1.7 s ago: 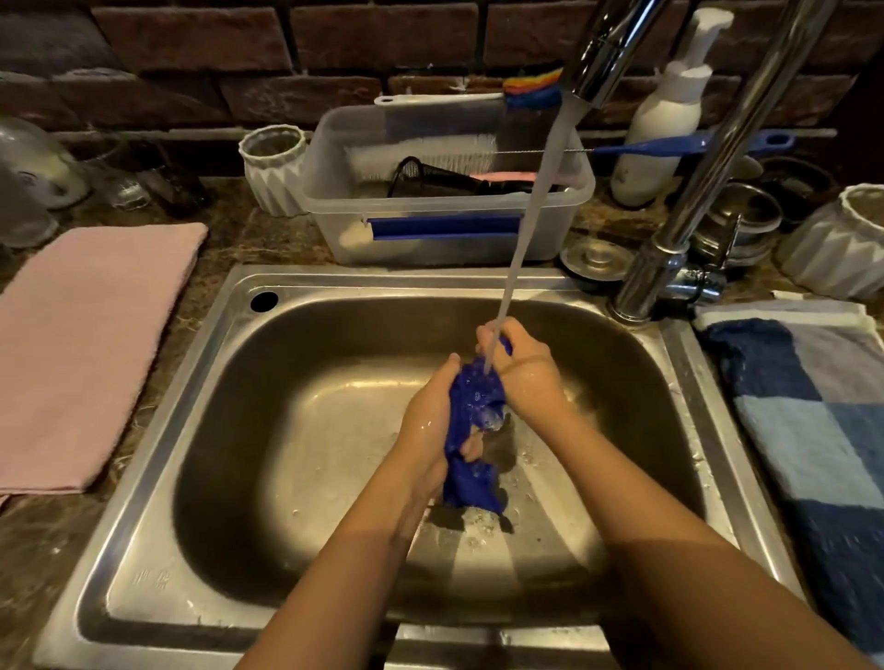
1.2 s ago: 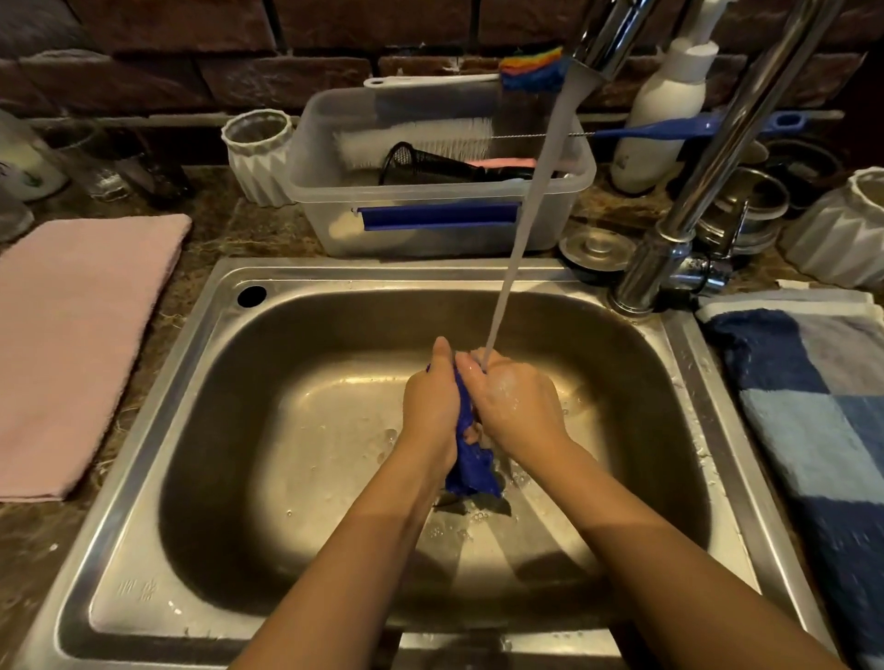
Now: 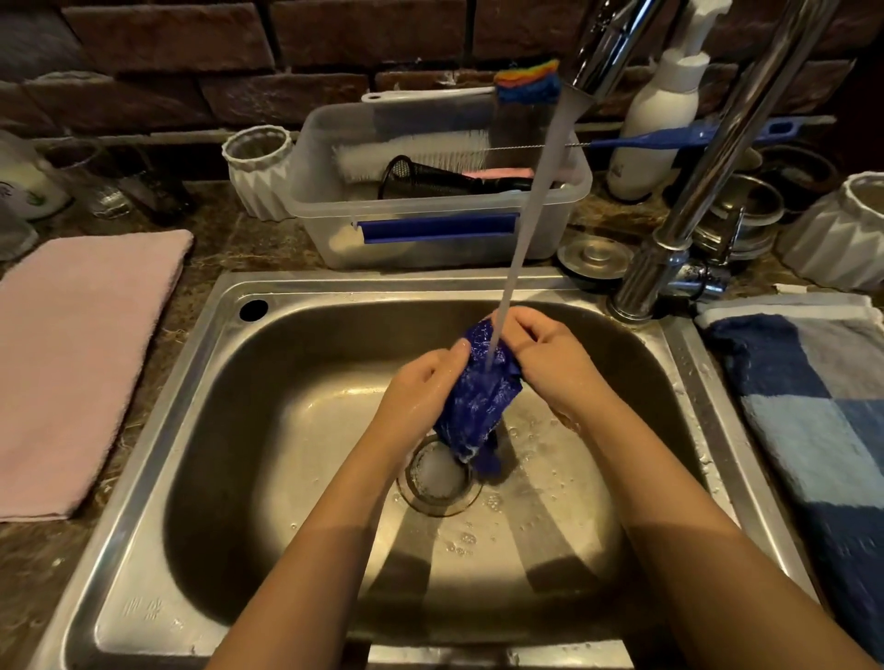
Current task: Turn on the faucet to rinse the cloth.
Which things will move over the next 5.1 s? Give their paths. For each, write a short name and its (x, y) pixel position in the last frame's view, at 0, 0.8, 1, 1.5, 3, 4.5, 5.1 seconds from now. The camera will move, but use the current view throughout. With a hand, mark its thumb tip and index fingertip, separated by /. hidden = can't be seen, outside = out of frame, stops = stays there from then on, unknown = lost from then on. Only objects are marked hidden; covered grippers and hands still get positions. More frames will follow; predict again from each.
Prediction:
blue cloth: (477, 394) (474, 397) (485, 408) (493, 419) (481, 406) (482, 415) (485, 413)
left hand: (467, 340)/(483, 365) (456, 317)/(483, 338) (460, 336)/(494, 353) (470, 344)/(500, 361) (461, 343)/(488, 364) (469, 348)/(487, 359) (497, 398)/(503, 409)
right hand: (493, 313)/(476, 320) (480, 323)/(474, 331) (488, 309)/(470, 345) (487, 315)/(473, 349) (503, 317)/(486, 361) (490, 325)/(481, 362) (514, 309)/(504, 351)

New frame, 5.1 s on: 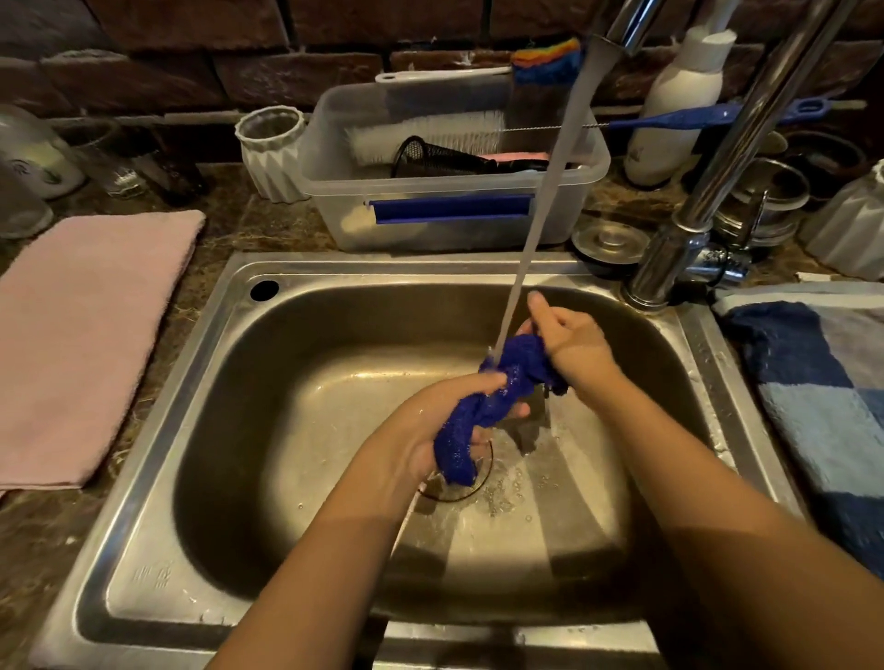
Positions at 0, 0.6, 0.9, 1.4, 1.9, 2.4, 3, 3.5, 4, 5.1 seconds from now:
blue cloth: (495, 397) (477, 411) (486, 409) (485, 436) (483, 392) (474, 410) (495, 395) (482, 379) (482, 399) (504, 412)
left hand: (507, 381)/(514, 393) (466, 337)/(486, 357) (478, 351)/(496, 360) (481, 366)/(505, 385) (462, 338)/(493, 360) (450, 337)/(484, 364) (488, 344)/(508, 361) (481, 338)/(498, 351) (467, 316)/(497, 328) (492, 300)/(523, 315)
right hand: (526, 292)/(515, 335) (475, 316)/(468, 346) (505, 315)/(489, 350) (494, 323)/(485, 367) (519, 324)/(491, 344) (475, 328)/(478, 373) (536, 318)/(490, 358) (515, 323)/(506, 301) (462, 311)/(471, 351) (522, 268)/(497, 307)

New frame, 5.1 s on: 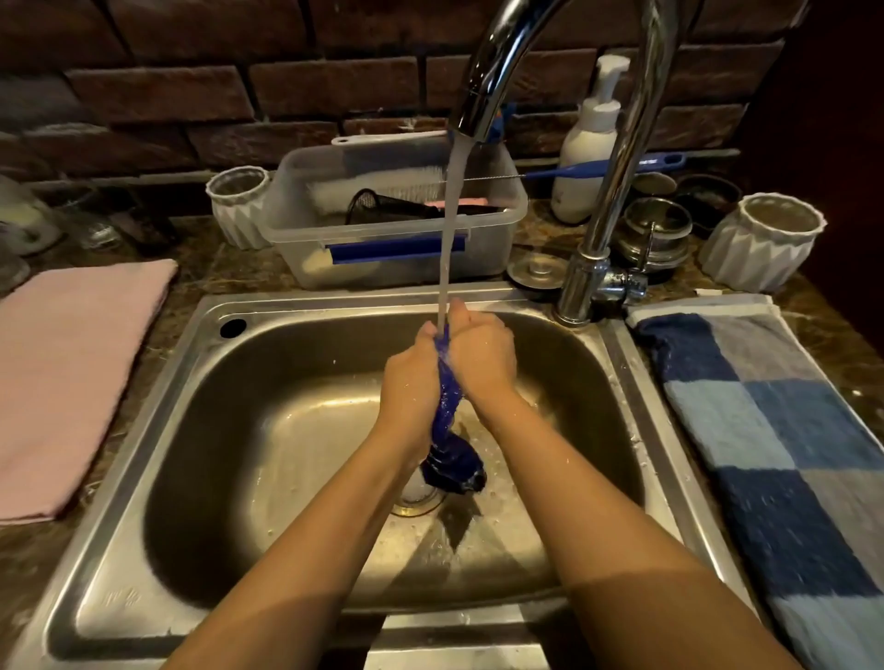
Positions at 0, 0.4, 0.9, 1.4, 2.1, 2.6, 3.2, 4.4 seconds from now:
blue cloth: (447, 421) (427, 387) (425, 380) (423, 380) (423, 394) (453, 400) (434, 406) (434, 403)
left hand: (430, 324)/(457, 334) (417, 322)/(422, 328) (398, 382)/(414, 372) (431, 362)/(434, 380) (407, 332)/(429, 345) (443, 342)/(462, 354) (422, 347)/(445, 352) (398, 348)/(427, 364)
right hand: (456, 295)/(439, 330) (477, 364)/(430, 395) (438, 325)/(428, 336) (447, 303)/(445, 334) (417, 324)/(415, 349) (443, 337)/(433, 360) (438, 324)/(427, 352) (426, 344)/(425, 369)

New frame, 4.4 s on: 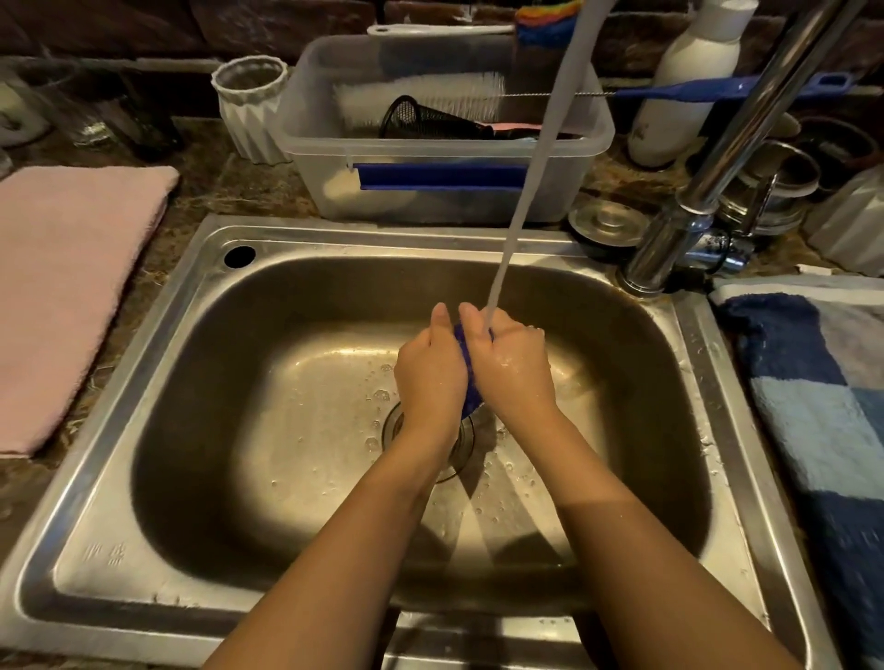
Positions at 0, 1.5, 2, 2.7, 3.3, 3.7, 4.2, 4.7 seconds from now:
blue cloth: (468, 370) (512, 334) (481, 354) (471, 361) (473, 362) (460, 368) (462, 370) (479, 370)
left hand: (433, 301)/(466, 323) (465, 330)/(475, 332) (440, 298)/(480, 320) (449, 310)/(458, 330) (454, 313)/(459, 327) (454, 328)/(477, 340) (445, 325)/(469, 339) (460, 332)/(482, 347)
right hand: (467, 300)/(461, 328) (497, 287)/(522, 225) (516, 322)/(510, 286) (483, 325)/(491, 320) (498, 309)/(493, 312) (463, 305)/(472, 331) (448, 354)/(440, 335) (490, 315)/(475, 319)

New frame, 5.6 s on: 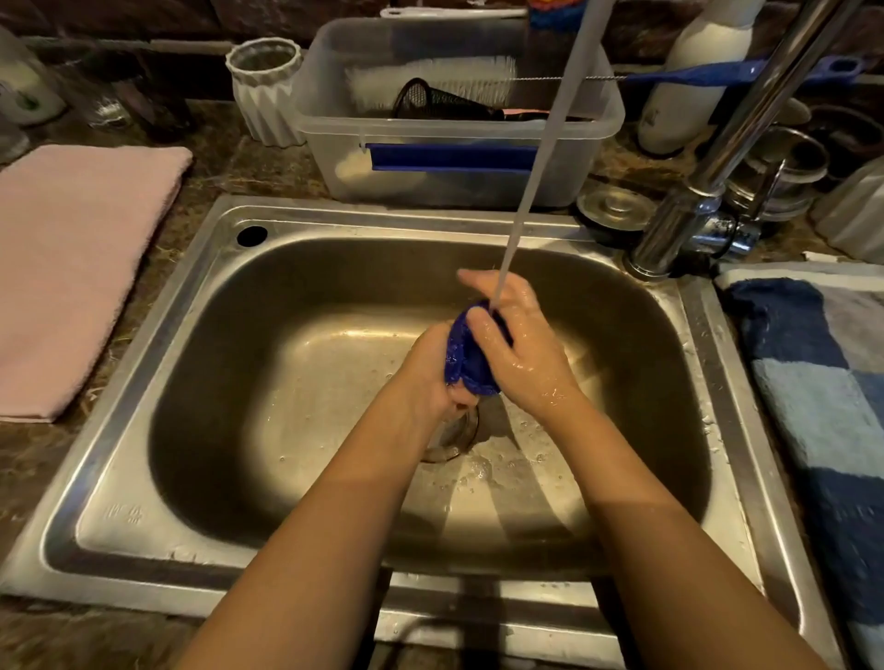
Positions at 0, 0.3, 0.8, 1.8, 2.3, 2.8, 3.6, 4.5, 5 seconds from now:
blue cloth: (472, 351) (473, 347) (473, 331) (480, 349) (460, 343) (472, 348) (466, 344) (466, 325) (486, 327)
left hand: (481, 322)/(496, 338) (455, 314)/(474, 322) (438, 284)/(462, 303) (474, 311)/(495, 322) (457, 311)/(483, 331) (461, 299)/(477, 312) (451, 296)/(458, 310) (444, 295)/(471, 301) (452, 288)/(476, 307)
right hand: (473, 304)/(456, 274) (488, 281)/(474, 311) (507, 265)/(488, 302) (495, 258)/(479, 295) (431, 324)/(446, 333) (487, 308)/(493, 313) (475, 306)/(477, 312) (461, 353)/(466, 276) (508, 297)/(492, 289)

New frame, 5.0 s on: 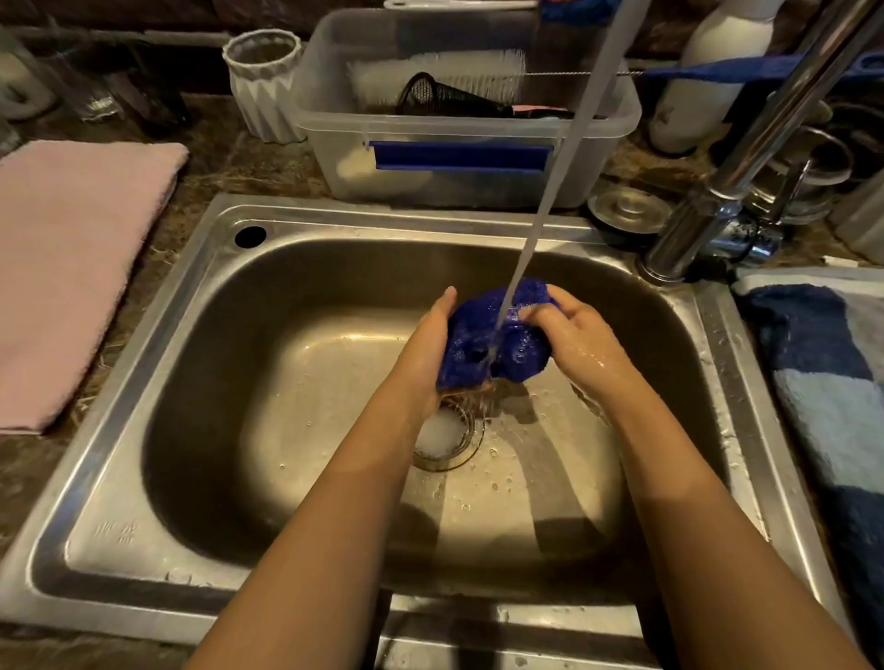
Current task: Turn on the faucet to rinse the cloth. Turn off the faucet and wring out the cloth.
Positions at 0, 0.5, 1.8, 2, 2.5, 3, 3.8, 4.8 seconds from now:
blue cloth: (493, 333) (502, 341) (481, 359) (476, 355) (503, 363) (503, 356) (501, 364) (491, 389)
chrome faucet lever handle: (783, 202) (783, 202) (783, 202) (783, 202) (783, 202) (783, 202) (782, 186) (852, 172)
left hand: (459, 292)/(483, 312) (485, 316)/(492, 328) (463, 305)/(485, 316) (436, 299)/(460, 313) (485, 296)/(498, 321) (482, 307)/(492, 315) (483, 320)/(496, 325) (447, 296)/(482, 348)
right hand: (518, 303)/(501, 294) (532, 301)/(533, 292) (465, 308)/(476, 313) (486, 296)/(487, 307) (524, 307)/(500, 336) (771, 232)/(759, 238) (759, 206)/(772, 177) (500, 327)/(499, 384)

